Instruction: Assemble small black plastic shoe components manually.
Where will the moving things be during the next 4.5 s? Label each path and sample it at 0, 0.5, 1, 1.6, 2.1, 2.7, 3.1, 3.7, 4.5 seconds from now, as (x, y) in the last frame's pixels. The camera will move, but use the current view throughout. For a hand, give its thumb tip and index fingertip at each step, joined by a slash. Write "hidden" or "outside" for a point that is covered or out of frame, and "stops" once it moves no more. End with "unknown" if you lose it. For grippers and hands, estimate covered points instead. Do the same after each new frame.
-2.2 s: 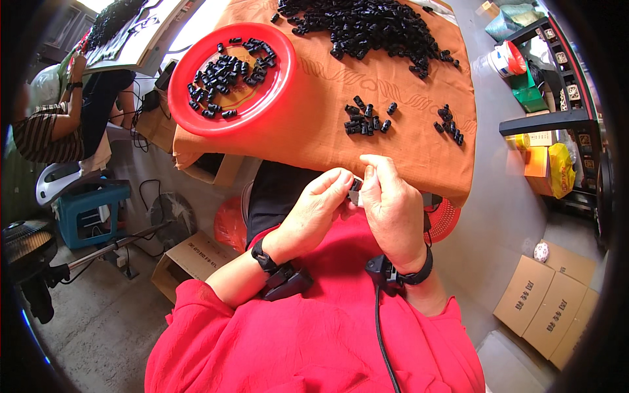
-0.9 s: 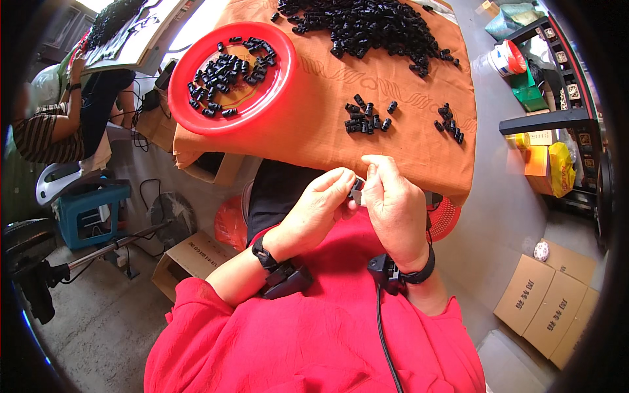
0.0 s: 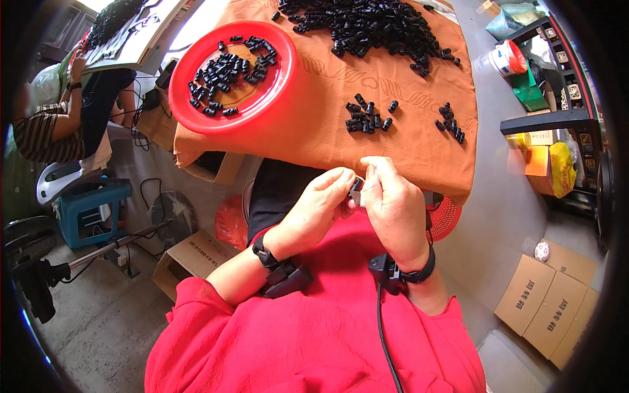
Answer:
small black plastic shoe component: (357, 185) (358, 184) (358, 186) (354, 188) (353, 183) (340, 153) hidden hidden hidden
small metal blade: (357, 197) (358, 196) (356, 198) (360, 197) (365, 196) (375, 199) (374, 201) (377, 196) (371, 224)
left hand: (349, 173)/(357, 188) (351, 174)/(356, 188) (352, 176)/(359, 187) (351, 175)/(357, 190) (352, 172)/(360, 186) (331, 137)/(344, 146) (359, 131)/(350, 119) (358, 130)/(350, 125) (361, 179)/(363, 180)
right hand: (371, 172)/(371, 164) (372, 174)/(373, 164) (371, 173)/(372, 167) (376, 171)/(375, 164) (373, 168)/(374, 166) (377, 172)/(376, 177) (378, 176)/(375, 182) (380, 172)/(378, 179) (369, 201)/(376, 168)

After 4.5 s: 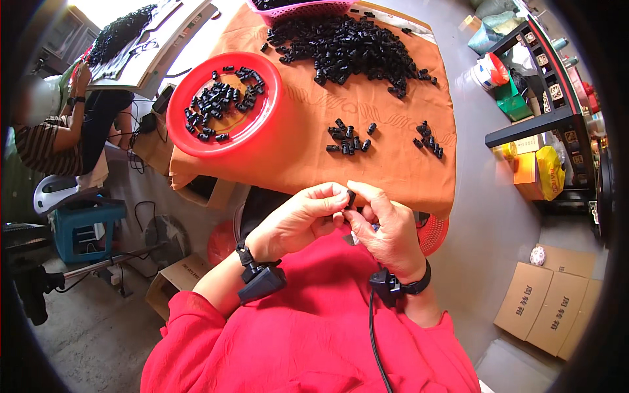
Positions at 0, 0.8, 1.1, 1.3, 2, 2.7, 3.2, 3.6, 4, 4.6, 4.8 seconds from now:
small black plastic shoe component: (350, 199) (346, 205) (346, 205) (346, 211) (345, 209) (344, 208) (344, 209) (341, 211) (341, 211) (343, 217) (342, 216)
left hand: (340, 196)/(344, 197) (340, 199)/(342, 207) (339, 200)/(344, 207) (341, 203)/(344, 212) (340, 202)/(341, 210) (333, 201)/(345, 206) (333, 203)/(340, 205) (332, 203)/(346, 206) (334, 201)/(342, 208) (337, 207)/(344, 216) (338, 207)/(348, 214)
right hand: (350, 216)/(354, 185) (348, 217)/(351, 191) (354, 209)/(351, 195) (353, 208)/(352, 200) (351, 214)/(352, 202) (343, 225)/(346, 193) (340, 226)/(344, 194) (342, 226)/(345, 195) (341, 223)/(345, 199) (349, 208)/(349, 209) (347, 208)/(348, 208)

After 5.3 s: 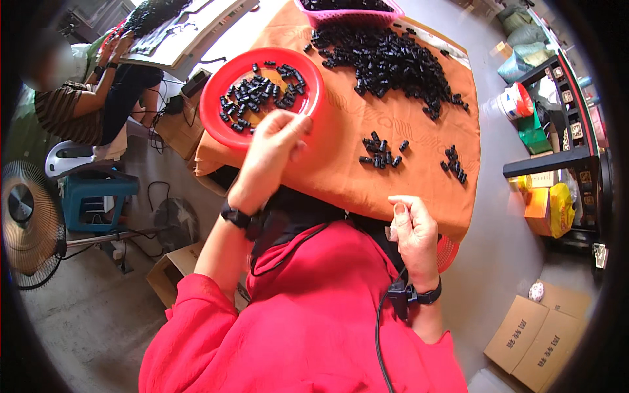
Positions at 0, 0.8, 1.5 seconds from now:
small black plastic shoe component: (366, 159) (367, 159) (386, 203)
left hand: (305, 118)/(308, 124) (361, 163)/(360, 154) (371, 200)/(378, 197)

